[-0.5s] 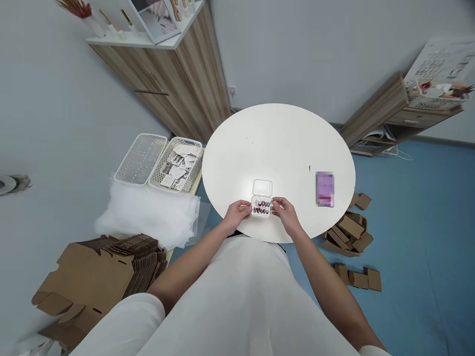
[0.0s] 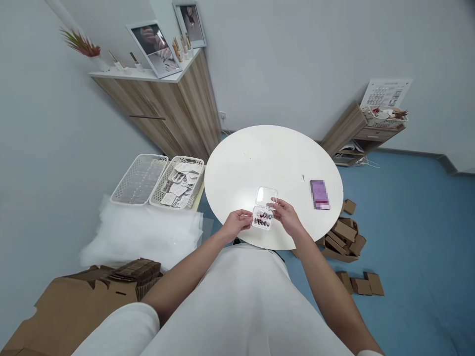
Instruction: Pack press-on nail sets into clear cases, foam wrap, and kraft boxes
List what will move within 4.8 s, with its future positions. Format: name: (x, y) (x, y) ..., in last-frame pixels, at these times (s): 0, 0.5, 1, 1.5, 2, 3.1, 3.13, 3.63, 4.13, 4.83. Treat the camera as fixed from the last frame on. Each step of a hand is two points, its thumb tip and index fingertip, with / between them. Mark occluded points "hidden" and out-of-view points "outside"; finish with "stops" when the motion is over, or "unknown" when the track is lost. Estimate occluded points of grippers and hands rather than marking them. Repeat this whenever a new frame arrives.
clear plastic case with press-on nails: (262, 218) (257, 218) (258, 217) (270, 216) (280, 216) (241, 200) (238, 199) (215, 186) stops
left hand: (253, 219)/(252, 216) (248, 219)/(247, 217) (247, 215)/(249, 216) (263, 221)/(259, 211) (276, 222)/(271, 217) (238, 209)/(233, 201) (235, 208)/(230, 200) (215, 193)/(210, 186) (214, 191)/(210, 184) (210, 196)/(205, 187)
right hand: (274, 204)/(271, 200) (268, 211)/(265, 207) (269, 215)/(266, 211) (278, 219)/(274, 214) (289, 220)/(283, 214) (244, 204)/(249, 197) (241, 203)/(246, 195) (216, 191)/(220, 187) (215, 189)/(221, 183) (231, 197)/(238, 189)

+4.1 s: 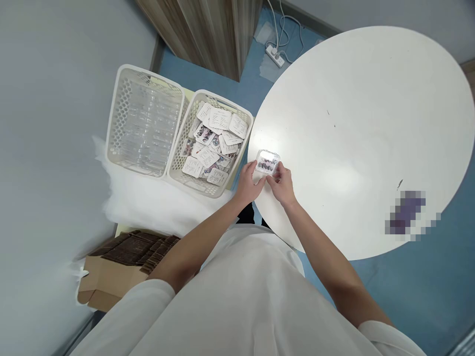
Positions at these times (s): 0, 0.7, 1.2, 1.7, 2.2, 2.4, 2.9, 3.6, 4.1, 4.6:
white foam wrap sheet: hidden hidden hidden hidden hidden hidden (192, 185) (204, 191) (204, 189) (250, 193)
left hand: (264, 178)/(258, 161) (267, 202)/(259, 180) (273, 244)/(264, 222) (257, 275)/(248, 253) (232, 283)/(224, 263) (216, 286)/(209, 265) (196, 239)/(187, 222) (205, 219)/(200, 206) (211, 233)/(208, 222) unknown
right hand: (267, 176)/(274, 161) (297, 212)/(305, 190) (317, 243)/(314, 220) (287, 259)/(279, 240) (257, 258)/(250, 242) (250, 251)/(246, 237) (218, 227)/(211, 215) (195, 214)/(192, 210) (205, 242)/(212, 240) (276, 281)/(284, 274)

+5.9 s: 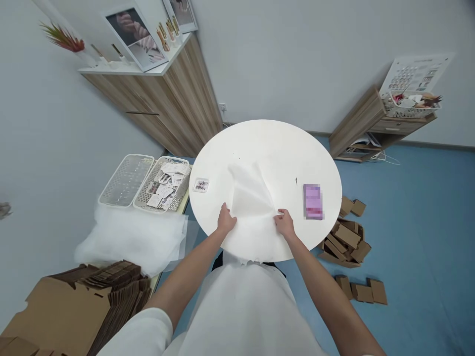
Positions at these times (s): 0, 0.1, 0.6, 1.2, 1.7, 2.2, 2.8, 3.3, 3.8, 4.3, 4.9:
clear plastic case with press-on nails: (201, 185) (201, 185) (201, 185) (201, 185) (201, 185) (201, 185) (202, 188) (219, 195) (246, 219) (256, 219) (255, 225)
left hand: (235, 219)/(225, 204) (236, 218)/(226, 204) (252, 231)/(252, 212) (250, 228)/(248, 208) (221, 219)/(219, 202) (196, 195)/(191, 185) (196, 196)/(199, 187) (210, 206)/(216, 193) (238, 231)/(242, 217) (249, 234)/(249, 219) (238, 240)/(243, 229)
right hand: (276, 218)/(278, 212) (276, 217)/(277, 211) (264, 228)/(266, 213) (266, 221)/(267, 207) (259, 223)/(261, 209) (214, 204)/(218, 194) (200, 199)/(207, 188) (218, 213)/(224, 197) (247, 239)/(251, 222) (259, 240)/(259, 223) (263, 249)/(258, 243)

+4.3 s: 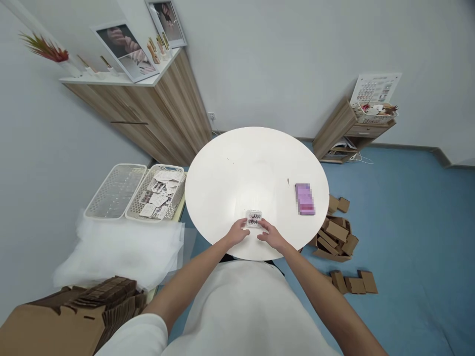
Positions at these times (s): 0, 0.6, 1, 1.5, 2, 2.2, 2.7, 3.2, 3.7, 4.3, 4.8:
left hand: (248, 234)/(247, 220) (238, 241)/(242, 230) (233, 251)/(241, 239) (234, 250)/(242, 239) (235, 244)/(243, 238) (237, 237)/(240, 235) (245, 246)/(251, 239) (247, 242)/(257, 231) (246, 247)/(251, 235) (241, 254)/(245, 242) (242, 239)/(245, 235)
right hand: (258, 238)/(257, 222) (262, 247)/(257, 242) (262, 250)/(254, 239) (262, 262)/(253, 245) (266, 248)/(259, 240) (266, 240)/(259, 233) (264, 234)/(261, 231) (260, 246)/(254, 240) (258, 247)/(252, 240) (252, 252)/(248, 243) (260, 242)/(257, 228)

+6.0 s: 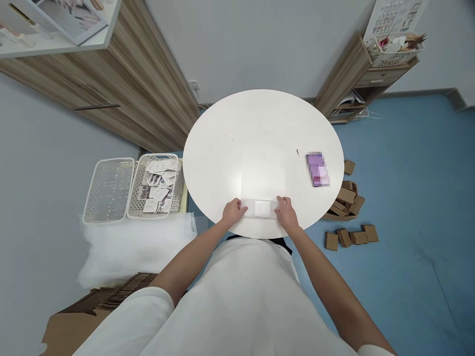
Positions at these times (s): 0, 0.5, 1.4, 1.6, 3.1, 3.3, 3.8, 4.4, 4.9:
left hand: (246, 208)/(241, 207) (255, 219)/(260, 206) (254, 214)/(253, 209) (247, 205)/(242, 211) (252, 219)/(254, 209) (247, 210)/(246, 206) (237, 200)/(235, 201) (254, 215)/(259, 201) (261, 217)/(264, 201)
right hand: (278, 210)/(277, 199) (268, 219)/(264, 211) (268, 210)/(267, 209) (270, 203)/(270, 199) (263, 220)/(262, 209) (264, 206)/(265, 204) (274, 196)/(274, 194) (269, 199)/(274, 195) (266, 197)/(266, 198)

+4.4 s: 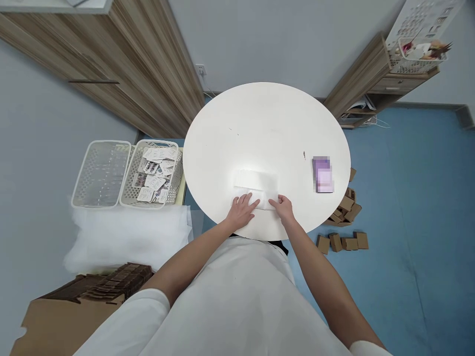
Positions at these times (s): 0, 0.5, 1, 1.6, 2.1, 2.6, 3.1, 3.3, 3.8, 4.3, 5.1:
white foam wrap sheet: (256, 192) (255, 191) (256, 191) (254, 191) (255, 191) (256, 191) (262, 190) (263, 189) (262, 189) (263, 189) (258, 206)
left hand: (253, 215)/(260, 201) (260, 217)/(264, 202) (253, 216)/(261, 204) (246, 202)/(231, 200) (246, 200)/(242, 199) (248, 200)/(244, 196) (254, 203)/(256, 202) (256, 205)/(260, 204) (260, 215)/(263, 205) (259, 205)/(265, 195) (252, 233)/(258, 210)
right hand: (271, 200)/(275, 196) (267, 198)/(268, 199) (267, 206)/(265, 194) (261, 207)/(261, 194) (262, 207)/(261, 194) (261, 208)/(262, 195) (259, 206)/(261, 195) (259, 205)/(261, 194) (262, 199)/(262, 194) (264, 203)/(265, 191) (259, 225)/(257, 210)

